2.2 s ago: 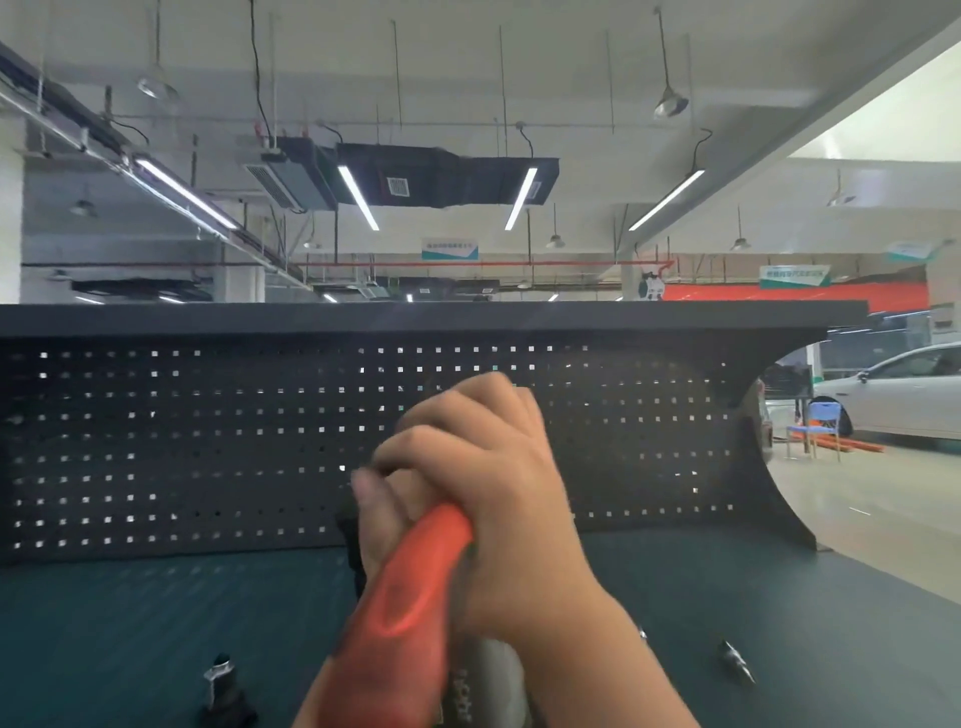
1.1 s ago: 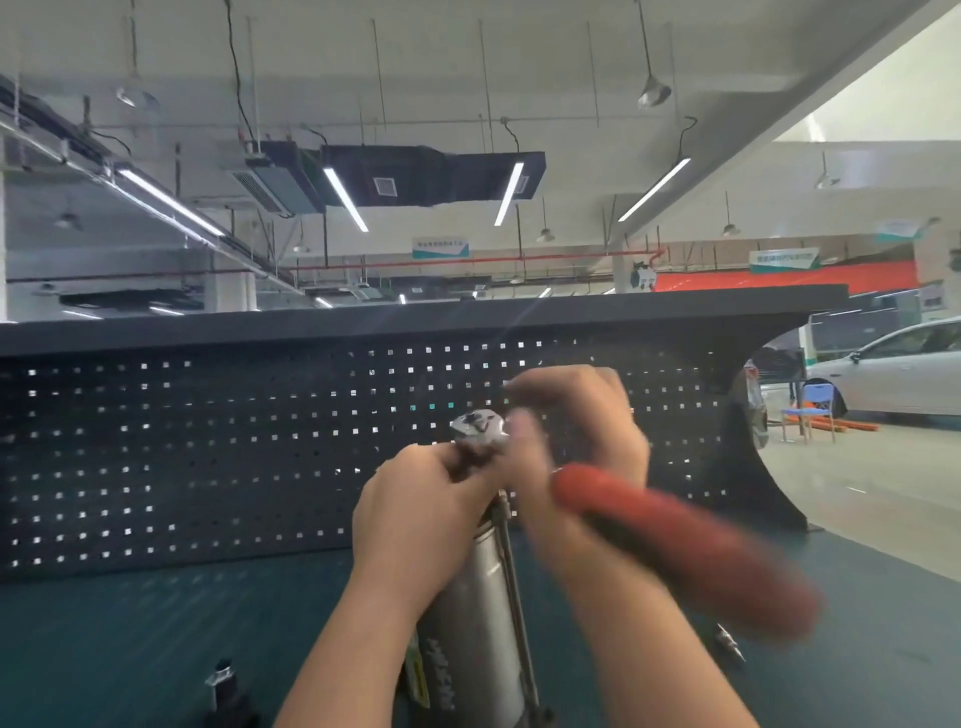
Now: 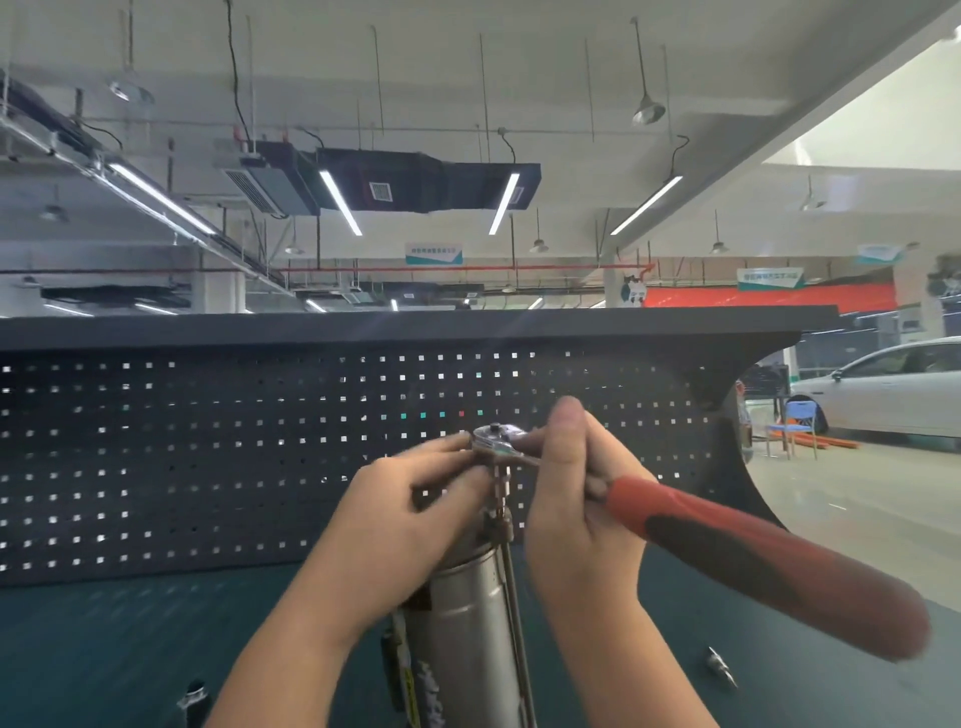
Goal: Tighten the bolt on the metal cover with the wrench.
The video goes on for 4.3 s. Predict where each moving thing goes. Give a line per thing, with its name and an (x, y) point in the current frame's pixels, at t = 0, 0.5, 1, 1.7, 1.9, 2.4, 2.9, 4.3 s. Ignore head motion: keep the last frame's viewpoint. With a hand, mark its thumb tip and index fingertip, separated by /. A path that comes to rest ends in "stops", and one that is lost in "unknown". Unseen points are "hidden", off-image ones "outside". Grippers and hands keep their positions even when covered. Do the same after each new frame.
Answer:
ratchet wrench with red handle: (638, 504) (658, 496) (676, 451) (646, 471) (621, 462) (617, 455) (633, 452) (601, 640)
motor with yellow warning label: (458, 660) (452, 647) (422, 669) (444, 674) (444, 674) (433, 675) (442, 684) (449, 706)
left hand: (489, 474)/(519, 462) (386, 495)/(412, 500) (352, 534)/(351, 544) (405, 527)/(395, 525) (415, 529)/(454, 509) (460, 568)/(440, 530) (476, 568)/(450, 535) (473, 505)/(487, 544)
right hand: (574, 407)/(516, 459) (593, 402)/(527, 452) (617, 395)/(575, 425) (584, 413)/(561, 443) (555, 400)/(523, 429) (546, 397)/(519, 433) (552, 392)/(508, 447) (466, 474)/(460, 458)

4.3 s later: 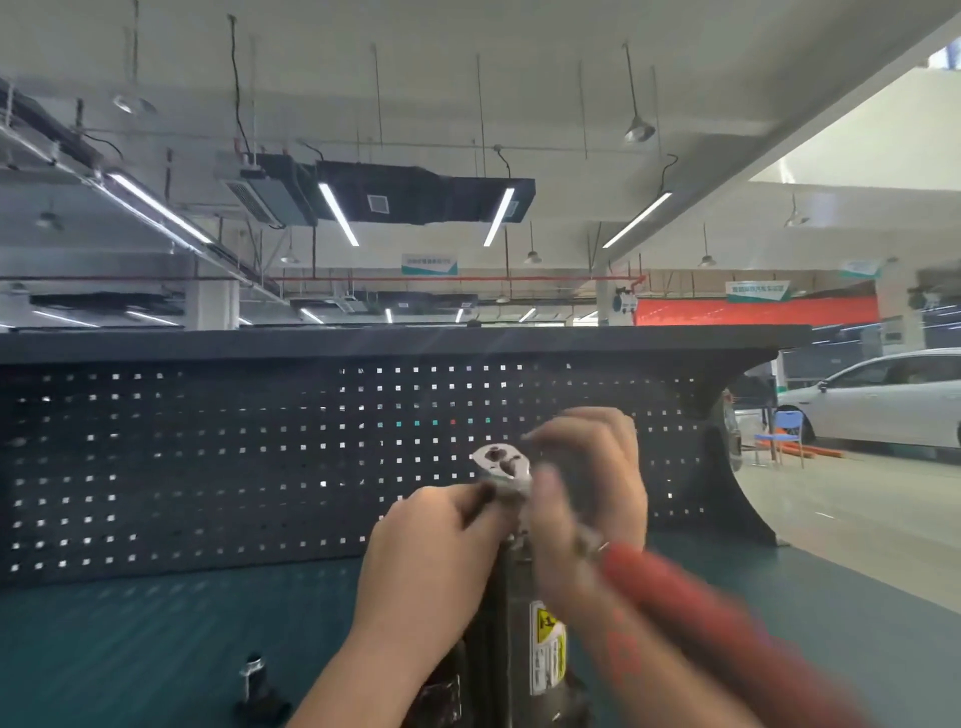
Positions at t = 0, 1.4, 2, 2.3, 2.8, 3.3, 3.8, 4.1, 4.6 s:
ratchet wrench with red handle: (623, 569) (613, 538) (673, 455) (518, 528) (582, 502) (657, 449) (683, 465) (596, 503) (540, 520)
left hand: (516, 488)/(527, 518) (507, 505)/(504, 525) (535, 469)/(535, 498) unknown
right hand: (523, 460)/(518, 448) (532, 442)/(496, 412) (587, 400)/(574, 366) (440, 459)/(427, 390) (505, 425)/(496, 360) (575, 415)/(581, 378) (589, 414)/(604, 360) (506, 427)/(516, 368) (453, 446)/(453, 381)

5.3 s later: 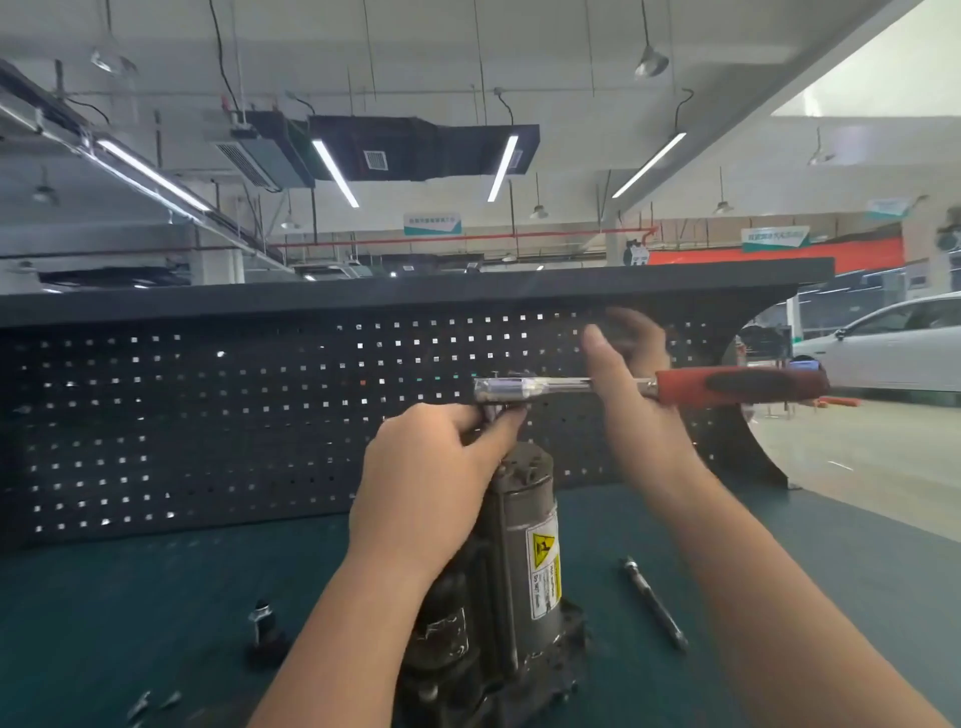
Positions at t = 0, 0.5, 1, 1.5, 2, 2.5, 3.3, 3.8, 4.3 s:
ratchet wrench with red handle: (658, 387) (640, 386) (668, 412) (667, 406) (673, 384) (604, 478) (689, 414) (671, 384) (693, 394)
left hand: (522, 400)/(515, 440) (500, 401)/(500, 444) (510, 439)/(548, 436) (526, 426)/(531, 448) (542, 433)/(543, 442) (517, 399)/(525, 451) (544, 409)/(534, 425) (533, 405)/(527, 447) (536, 409)/(525, 456)
right hand: (585, 328)/(592, 297) (544, 320)/(552, 304) (596, 355)/(587, 383) (580, 356)/(572, 389) (562, 339)/(549, 384) (504, 343)/(495, 317) (617, 364)/(631, 327) (622, 352)/(631, 352) (611, 336)/(636, 309)

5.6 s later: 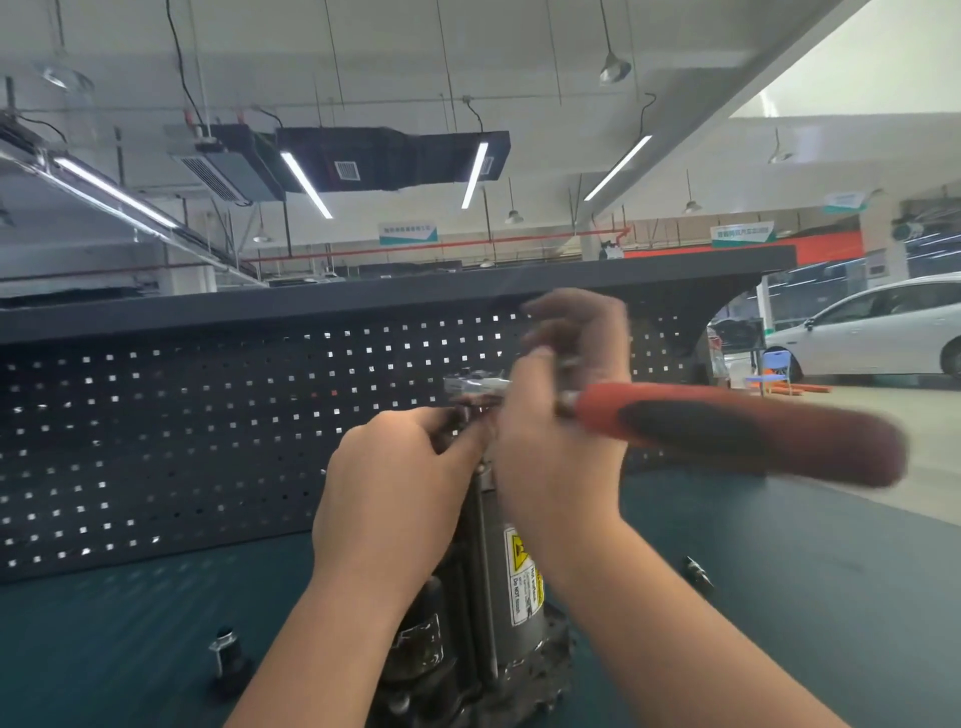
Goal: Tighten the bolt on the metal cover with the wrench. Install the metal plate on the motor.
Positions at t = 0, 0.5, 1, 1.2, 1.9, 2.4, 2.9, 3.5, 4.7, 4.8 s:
ratchet wrench with red handle: (608, 410) (653, 391) (648, 393) (526, 474) (552, 449) (764, 339) (712, 629) (708, 680) stops
motor with yellow warning label: (473, 600) (476, 597) (479, 592) (463, 615) (451, 623) (446, 588) (460, 604) (449, 617) (339, 700) (360, 700)
left hand: (480, 403)/(487, 466) (497, 402)/(497, 434) (522, 417)/(502, 427) (471, 418)/(449, 476) (458, 447)/(443, 476) (541, 534)/(483, 417) (501, 591)/(469, 440) (482, 700)/(468, 479) outside/(204, 650) (57, 643)/(167, 634)
right hand: (519, 354)/(507, 327) (556, 347)/(553, 326) (559, 361)/(549, 341) (468, 383)/(435, 371) (461, 390)/(426, 383) (681, 242)/(645, 267) (656, 592)/(640, 609) (645, 555)/(639, 551) (386, 552)/(456, 544) (377, 550)/(443, 562)

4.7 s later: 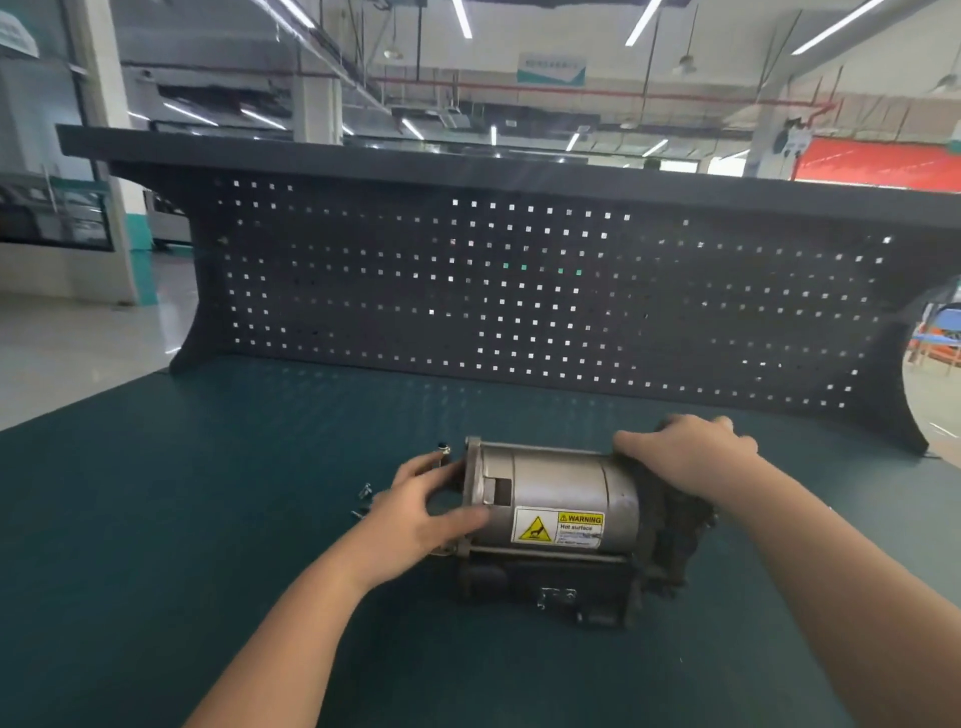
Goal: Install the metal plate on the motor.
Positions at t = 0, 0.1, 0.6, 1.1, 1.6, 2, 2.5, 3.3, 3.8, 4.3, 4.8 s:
motor with yellow warning label: (574, 525) (577, 528) (576, 518) (571, 513) (576, 528) (581, 524) (583, 517) (594, 530) (587, 528) stops
square metal plate: hidden (426, 530) (435, 531) (437, 530) (439, 529) (441, 528) (533, 506) (743, 458) (693, 461) stops
left hand: (485, 511)/(477, 463) (432, 440)/(456, 446) (453, 554)/(429, 515) (466, 477)/(464, 450) (509, 484)/(506, 450) (453, 540)/(474, 524) (439, 479)/(430, 491) (749, 449)/(717, 451) (453, 355)/(477, 350) (399, 475)/(374, 467) (353, 469)/(340, 493)
right hand: (611, 437)/(651, 443) (612, 436)/(646, 456) (631, 410)/(658, 436) (619, 434)/(650, 443) (683, 432)/(664, 428) (703, 463)/(680, 430) (704, 456)/(675, 434) (782, 435)/(718, 421) (721, 472)/(726, 431) stops

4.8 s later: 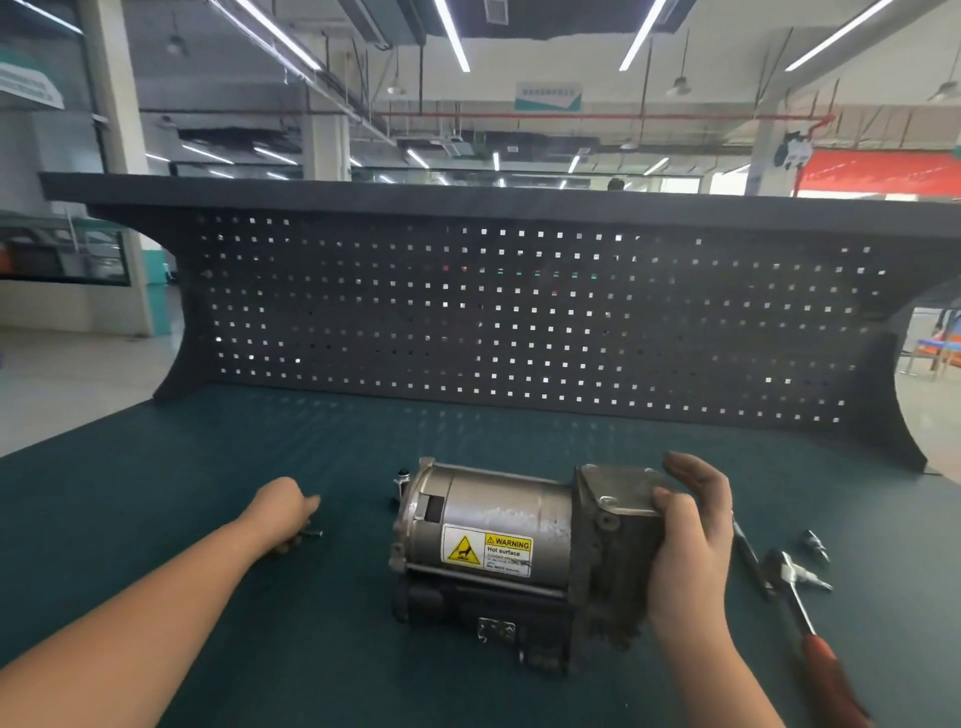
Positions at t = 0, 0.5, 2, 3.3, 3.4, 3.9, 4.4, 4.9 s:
square metal plate: (623, 488) (622, 487) (633, 502) (633, 502) (633, 502) (631, 494) (632, 493) (631, 505)
bunch of small screws: (305, 534) (301, 527) (555, 449) hidden hidden hidden hidden hidden
left hand: (312, 500)/(296, 525) (320, 501)/(312, 526) (536, 417)/(596, 430) (490, 378)/(523, 382) (583, 412)/(571, 418) (627, 525)/(601, 451) (617, 518)/(614, 460) (597, 531)/(600, 454)
right hand: (664, 501)/(662, 460) (665, 499)/(662, 462) (580, 437)/(572, 433) (580, 431)/(585, 438) (585, 430)/(588, 437) (610, 422)/(614, 426) (599, 462)/(590, 437) (592, 495)/(586, 487)

